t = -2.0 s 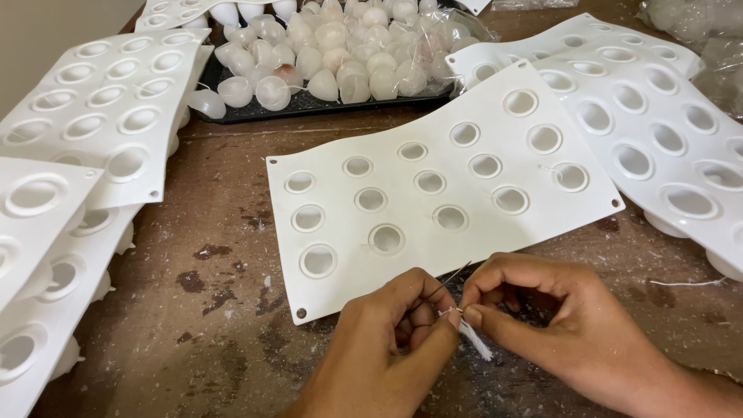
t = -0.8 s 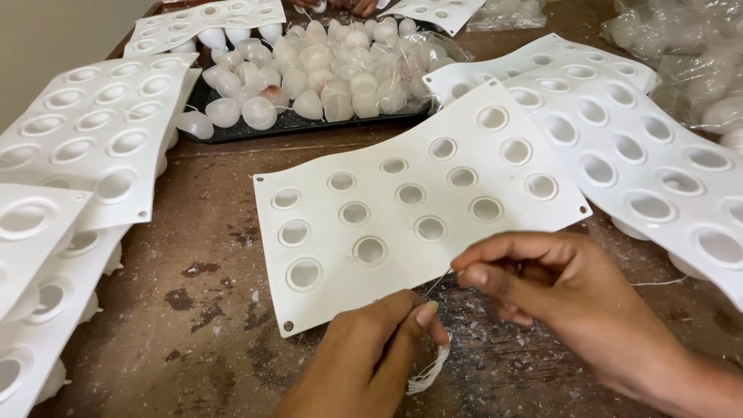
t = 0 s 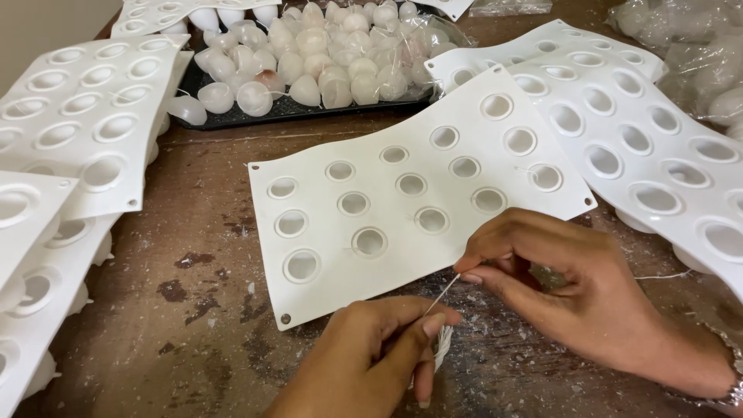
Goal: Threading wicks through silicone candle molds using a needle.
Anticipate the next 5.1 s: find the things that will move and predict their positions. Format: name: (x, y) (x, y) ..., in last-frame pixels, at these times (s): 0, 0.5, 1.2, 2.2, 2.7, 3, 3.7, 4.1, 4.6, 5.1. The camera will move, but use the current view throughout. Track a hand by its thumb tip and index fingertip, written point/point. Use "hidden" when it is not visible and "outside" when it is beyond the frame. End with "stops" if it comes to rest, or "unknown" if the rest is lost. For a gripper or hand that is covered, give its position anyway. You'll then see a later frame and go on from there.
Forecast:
long metal needle: (435, 303) (439, 264) (444, 321) (469, 341) (454, 333) (446, 329) (425, 317) (425, 318) (432, 325) (441, 316)
single white wick: (449, 284) (456, 261) hidden hidden hidden hidden hidden hidden hidden (476, 297)
left hand: (437, 323)/(456, 325) (411, 269)/(439, 254) (463, 340)/(474, 343) (478, 380)/(481, 365) (479, 384)/(474, 376) (475, 383)/(471, 375) (460, 325)/(449, 328) (457, 325)/(446, 341) (441, 345)/(430, 350) (446, 329)/(433, 336)
right hand: (483, 280)/(471, 266) (483, 265)/(472, 255) (489, 328)/(483, 317) (487, 348)/(483, 335) (482, 348)/(466, 336) (481, 351)/(469, 344) (491, 332)/(477, 309) (488, 332)/(470, 314) (502, 306)/(503, 303) (499, 330)/(485, 312)

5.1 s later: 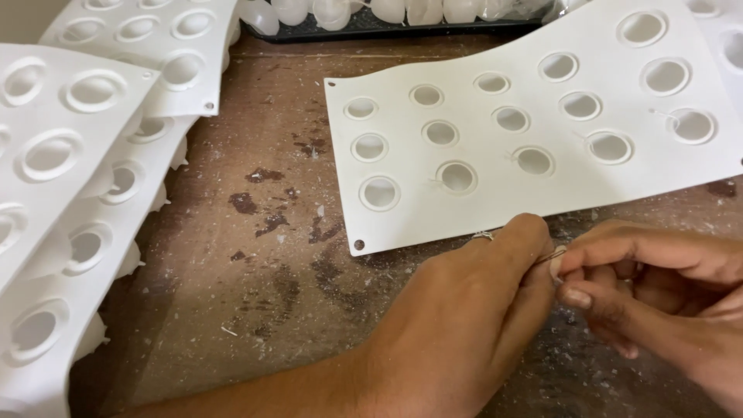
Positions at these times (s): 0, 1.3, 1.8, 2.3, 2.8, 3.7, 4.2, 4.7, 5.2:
long metal needle: (543, 259) (551, 283) (551, 285) (551, 288) (553, 287) (545, 287) (541, 288) (523, 277) (507, 267)
single white wick: (558, 251) (569, 277) (565, 278) (561, 278) (556, 280) (546, 268) (540, 260) (508, 276) (550, 254)
left hand: (549, 274)/(528, 280) (573, 299)/(577, 320) (574, 303)/(573, 321) (572, 305)/(573, 324) (571, 302)/(578, 320) (531, 324)/(554, 331) (544, 307)/(544, 327) (516, 332)/(531, 325) (473, 309)/(434, 305)
right hand: (583, 289)/(567, 268) (587, 278)/(574, 256) (585, 280)/(571, 263) (578, 280)/(566, 271) (573, 284)/(560, 268) (573, 316)/(559, 293) (582, 317)/(589, 294) (593, 324)/(570, 290) (596, 273)/(571, 240)

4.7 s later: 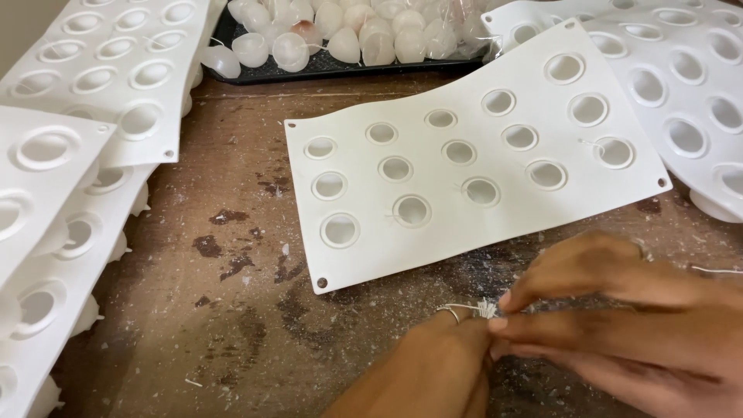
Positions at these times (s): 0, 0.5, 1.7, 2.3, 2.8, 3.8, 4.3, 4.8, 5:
white silicone mold: (460, 156) (460, 156) (497, 175) (499, 178) (501, 178) (508, 185) (523, 197) stops
long metal needle: (476, 306) (461, 298) (486, 365) (488, 370) (483, 363) (455, 286) (442, 247) (473, 274) (484, 275)
single white wick: (461, 307) (499, 283) hidden hidden (510, 414) (473, 383) (491, 391) (461, 378) (458, 375)
left hand: (475, 360)/(489, 351) (429, 342)/(395, 339) (431, 212)/(413, 263) (434, 214)/(417, 252) (398, 256)/(432, 212) (488, 324)/(521, 249) (452, 346)/(469, 290) (440, 338)/(467, 298) (439, 333)/(473, 299)
right hand: (532, 351)/(506, 321) (542, 298)/(516, 268) (500, 393)/(496, 371) (505, 396)/(499, 376) (500, 378)/(497, 362) (508, 342)/(500, 320) (502, 349)/(498, 337) (559, 365)/(521, 339) (541, 221)/(548, 239)

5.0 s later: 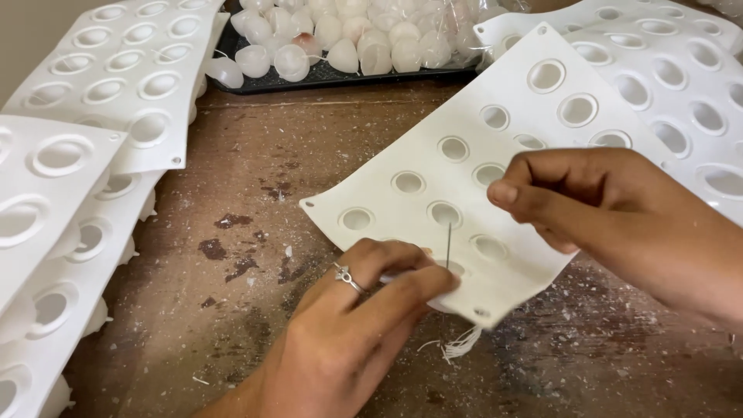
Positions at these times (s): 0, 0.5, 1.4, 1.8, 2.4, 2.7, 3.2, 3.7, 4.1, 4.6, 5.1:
white silicone mold: (486, 178) (481, 160) (466, 182) (467, 178) (440, 161) (442, 162) (453, 168) (464, 188) (463, 191) (467, 193) (448, 191)
long metal needle: (448, 246) (443, 217) (441, 255) (439, 274) (530, 330) stops
single white wick: (431, 344) (433, 327) (420, 320) (421, 279) hidden hidden hidden (395, 325) (390, 323) (389, 321) hidden
left hand: (417, 310)/(446, 275) (412, 296)/(428, 244) (411, 316)/(438, 266) (385, 338)/(399, 286) (407, 348)/(395, 337) (404, 339)/(406, 321) (411, 356)/(401, 346) (408, 290)/(418, 267) (398, 283)/(411, 259) (399, 287)/(412, 265) (393, 274)/(385, 270)
right hand: (519, 208)/(528, 227) (455, 233)/(447, 239) (512, 150)/(495, 178) (433, 300)/(442, 292) (506, 336)/(491, 311) (456, 306)/(429, 292) (469, 284)/(476, 284) (427, 309)/(413, 289) (419, 294)/(422, 275) (426, 293)/(414, 281) (433, 242)/(428, 228)

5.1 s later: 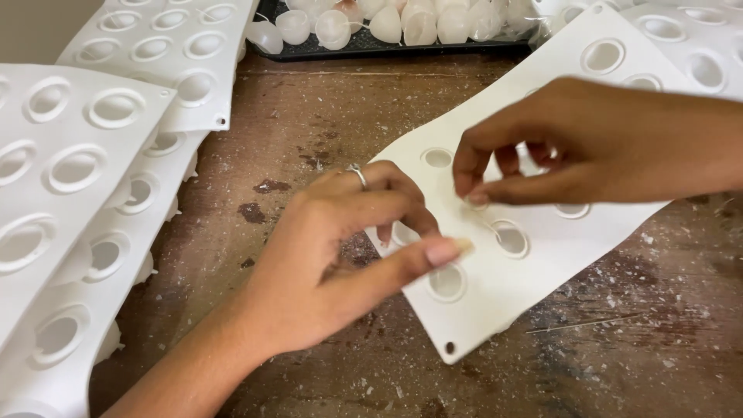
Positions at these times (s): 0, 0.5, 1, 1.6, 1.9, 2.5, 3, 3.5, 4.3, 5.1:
white silicone mold: (517, 163) (538, 160) (444, 156) (440, 138) stops
white silicone mold: (697, 58) (697, 58) outside outside stops
bundle of white wicks: (511, 318) (511, 318) (511, 318) (524, 290) (527, 285) (537, 284) (545, 306) stops
single white wick: hidden hidden hidden hidden hidden (531, 288) (537, 250) (569, 267) (540, 270) (636, 211)
left hand: (442, 252)/(430, 248) (398, 240)/(364, 261) (280, 141)/(276, 128) (509, 316)/(491, 269) (501, 316)/(487, 299) (506, 313)/(505, 274) (536, 322)/(508, 267) (526, 285)/(509, 286) (523, 307)/(527, 295) (583, 325)/(587, 296)
right hand: (478, 223)/(471, 209) (675, 73)/(707, 11) (626, 149)/(698, 93) (547, 296)/(538, 275) (554, 287)/(547, 272) (565, 295)/(550, 283) (597, 245)/(584, 242) (597, 258)/(579, 233) (559, 316)/(553, 282) (626, 222)/(632, 202)

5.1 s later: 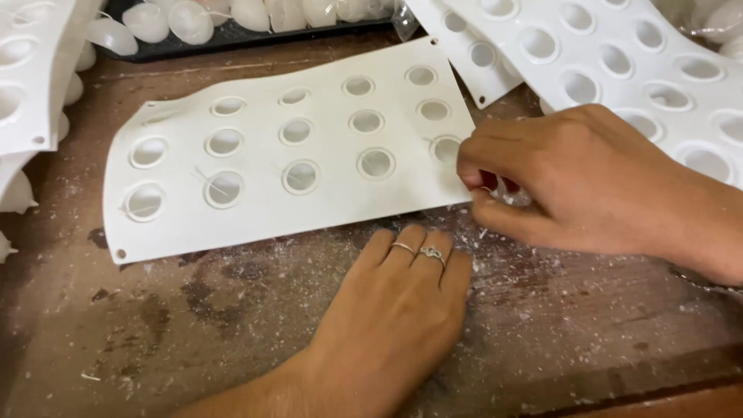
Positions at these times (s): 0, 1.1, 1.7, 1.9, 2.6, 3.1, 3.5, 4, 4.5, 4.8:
long metal needle: hidden (480, 285) (464, 261) (457, 252) (426, 253) (429, 268) (432, 269) (436, 272) hidden hidden
single white wick: (483, 189) hidden hidden hidden (425, 248) (431, 254) (430, 256) (429, 259) (416, 243) (421, 263)
left hand: (447, 303)/(450, 275) (458, 295)/(434, 279) (466, 284)/(452, 290) (436, 284)/(456, 279) (410, 280)/(429, 265) (417, 288)/(434, 274) (418, 293)/(434, 280) (415, 293)/(443, 281) (411, 308)/(438, 294) (416, 314)/(438, 294)
right hand: (475, 201)/(480, 181) (527, 292)/(537, 275) (514, 290)/(485, 246) (496, 253)/(487, 220) (446, 265)/(426, 254) (449, 270)/(433, 252) (451, 276)/(435, 258) (458, 282)/(437, 260) (456, 283)/(431, 267) (463, 288)/(438, 269)

